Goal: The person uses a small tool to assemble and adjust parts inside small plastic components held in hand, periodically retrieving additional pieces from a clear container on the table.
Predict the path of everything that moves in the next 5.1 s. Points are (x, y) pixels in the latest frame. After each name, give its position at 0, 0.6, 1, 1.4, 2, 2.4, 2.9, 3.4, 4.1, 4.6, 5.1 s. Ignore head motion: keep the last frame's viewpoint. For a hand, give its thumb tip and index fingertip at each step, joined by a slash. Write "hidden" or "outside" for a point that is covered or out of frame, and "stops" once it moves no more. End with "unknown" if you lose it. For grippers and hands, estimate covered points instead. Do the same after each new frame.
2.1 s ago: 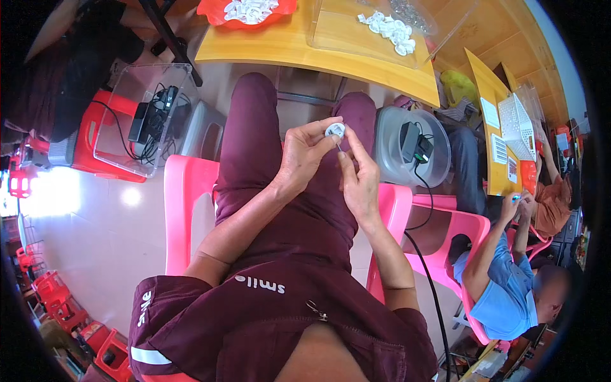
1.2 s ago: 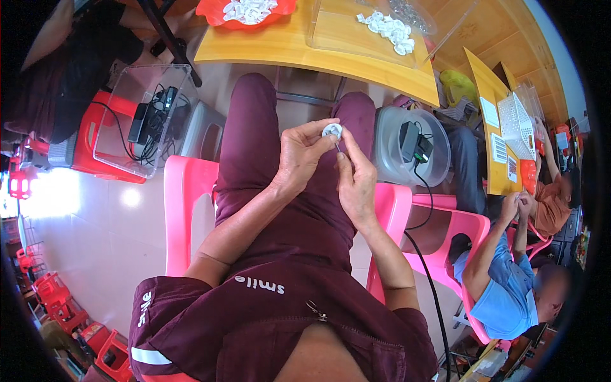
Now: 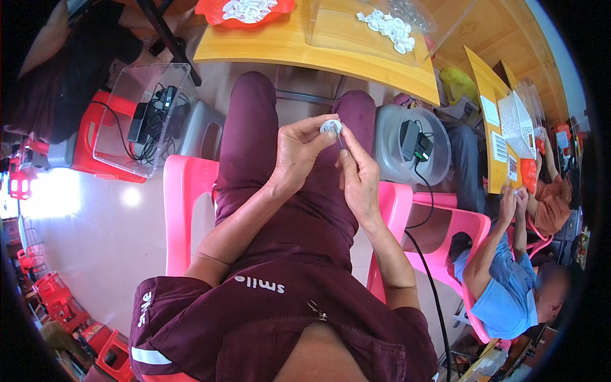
round white plastic component: (331, 127) (334, 128) (334, 125) (339, 130) (335, 132) (334, 131) (332, 130) (333, 132) (324, 111) (319, 99) (338, 104)
small yellow-handled tool: (344, 151) (341, 152) (344, 149) (347, 151) (343, 152) (342, 152) (342, 152) (342, 149) (327, 131) (320, 123) (339, 125)
left hand: (333, 133)/(336, 117) (335, 134)/(337, 118) (329, 132)/(333, 102) (334, 134)/(339, 110) (335, 135)/(341, 116) (334, 134)/(340, 115) (323, 126)/(336, 118) (326, 128)/(337, 119) (325, 117)/(325, 103) (319, 107)/(318, 93) (336, 109)/(342, 94)
right hand: (344, 152)/(343, 125) (341, 155)/(345, 129) (343, 153)/(342, 132) (347, 154)/(349, 129) (345, 153)/(348, 128) (344, 154)/(347, 127) (342, 153)/(346, 127) (343, 152)/(350, 125) (331, 135)/(340, 106) (325, 123)/(337, 95) (343, 129)/(353, 102)

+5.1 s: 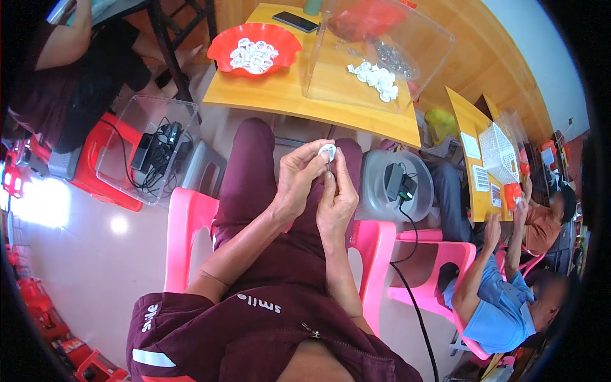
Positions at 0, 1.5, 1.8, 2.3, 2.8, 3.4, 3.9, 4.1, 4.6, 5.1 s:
round white plastic component: (327, 152) (323, 158) (322, 160) (322, 161) (322, 162) (319, 160) (318, 162) (318, 163) stops
small yellow-handled tool: (328, 170) (333, 174) (332, 176) (329, 179) (330, 179) (324, 174) (323, 177) (330, 179) (330, 184) (333, 183)
left hand: (326, 156)/(332, 143) (309, 152)/(319, 151) (310, 150)/(324, 146) (310, 152)/(322, 148) (314, 155)/(322, 150) (309, 154)/(317, 149) (308, 156)/(315, 151) (309, 158)/(315, 153) (315, 159)/(321, 152) (311, 159)/(320, 152)
right hand: (332, 174)/(340, 150) (336, 178)/(340, 153) (336, 179)/(338, 155) (334, 185)/(335, 155) (334, 183)/(335, 157) (326, 182)/(332, 153) (326, 183)/(329, 157) (332, 180)/(331, 155) (333, 186)/(337, 156) (335, 185)/(337, 157)

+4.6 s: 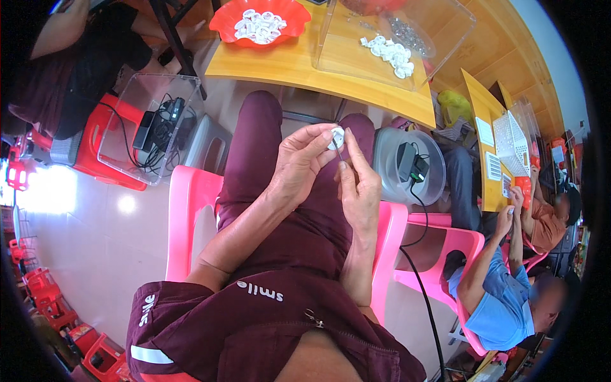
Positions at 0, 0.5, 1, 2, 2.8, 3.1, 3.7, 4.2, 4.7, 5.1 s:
round white plastic component: (336, 138) (335, 138) (335, 138) (334, 143) (333, 144) (331, 146) (333, 146) (331, 147) (334, 151) (330, 148)
small yellow-handled tool: (342, 161) (345, 161) (342, 162) (344, 175) (344, 177) (343, 177) (348, 178) (345, 180) (343, 177) (345, 172)
left hand: (327, 134)/(332, 127) (321, 134)/(331, 127) (323, 133)/(332, 127) (323, 135)/(333, 131) (324, 135)/(333, 133) (323, 136)/(331, 135) (324, 134)/(334, 135) (324, 135)/(332, 136) (328, 140)/(334, 141) (322, 134)/(331, 136)
right hand: (344, 164)/(350, 132) (347, 163)/(349, 133) (343, 164)/(348, 133) (343, 163)/(342, 137) (341, 165)/(341, 139) (340, 165)/(339, 141) (344, 166)/(343, 143) stops

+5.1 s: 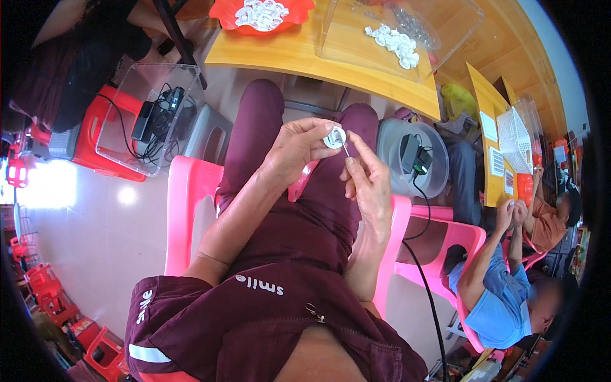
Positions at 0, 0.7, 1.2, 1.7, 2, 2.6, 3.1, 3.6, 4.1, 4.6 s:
small yellow-handled tool: (349, 162) (347, 166) (341, 160) (344, 149) (333, 159) (314, 167) (314, 173) (311, 170) stops
pile of white plastic parts: (395, 44) (395, 44) (395, 44) (395, 44) (395, 44) (403, 48) (384, 42) (371, 43) (372, 43) (389, 41)
left hand: (326, 124)/(335, 126) (327, 126)/(335, 130) (329, 131)/(335, 133) (266, 12)/(270, 9) outside (388, 59)/(395, 44) (393, 59)/(393, 49) (374, 37)/(370, 23) (372, 40)/(367, 27) unknown
right hand: (347, 160)/(348, 134) (344, 160)/(341, 139) (339, 158)/(338, 136) (338, 153)/(337, 138) (329, 151)/(329, 139) (310, 157)/(305, 146) (310, 165)/(305, 154) (306, 167)/(300, 155) unknown

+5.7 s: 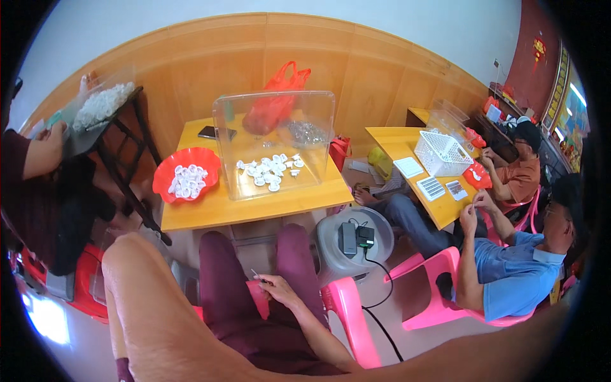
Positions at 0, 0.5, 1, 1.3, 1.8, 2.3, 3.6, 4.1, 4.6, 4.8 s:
small yellow-handled tool: (261, 280) (261, 281) (263, 281) (264, 281) (259, 286) (259, 284) (285, 281) (277, 278) stops
round white plastic component: hidden hidden hidden hidden hidden hidden (279, 268) (268, 275) stops
left hand: (439, 322)/(473, 317) (433, 320)/(461, 309) (373, 335)/(397, 317) (269, 179)/(267, 179) (246, 168)/(243, 164) (243, 168)/(243, 167) (263, 282)/(278, 262) outside/(291, 374) outside unknown
right hand: (261, 285)/(256, 278) (260, 286)/(256, 279) (260, 281)/(255, 273) (260, 285)/(256, 278) (257, 289)/(251, 282) (258, 287)/(252, 281) (274, 269)/(271, 263) (267, 276)/(265, 271) stops

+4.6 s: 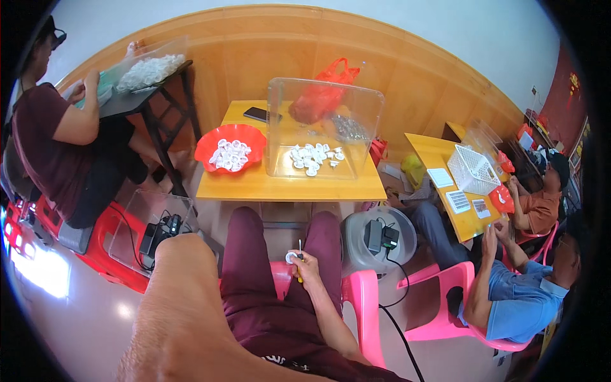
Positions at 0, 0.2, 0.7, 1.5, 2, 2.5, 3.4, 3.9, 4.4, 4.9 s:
small yellow-handled tool: (300, 262) (299, 262) (299, 262) (316, 254) (317, 253) (310, 250) (289, 252) (280, 250) (278, 252) (273, 255)
round white plastic component: (291, 258) (291, 258) (290, 259) (299, 250) (294, 244) (292, 244) (276, 241) (265, 236) stops
right hand: (291, 257)/(289, 252) (291, 257)/(289, 253) (290, 258)/(288, 253) (301, 249)/(304, 240) (306, 249)/(312, 230) (302, 254)/(306, 234) (289, 258)/(285, 242) (278, 255)/(274, 237) (280, 257)/(278, 242) (275, 259)/(274, 243)

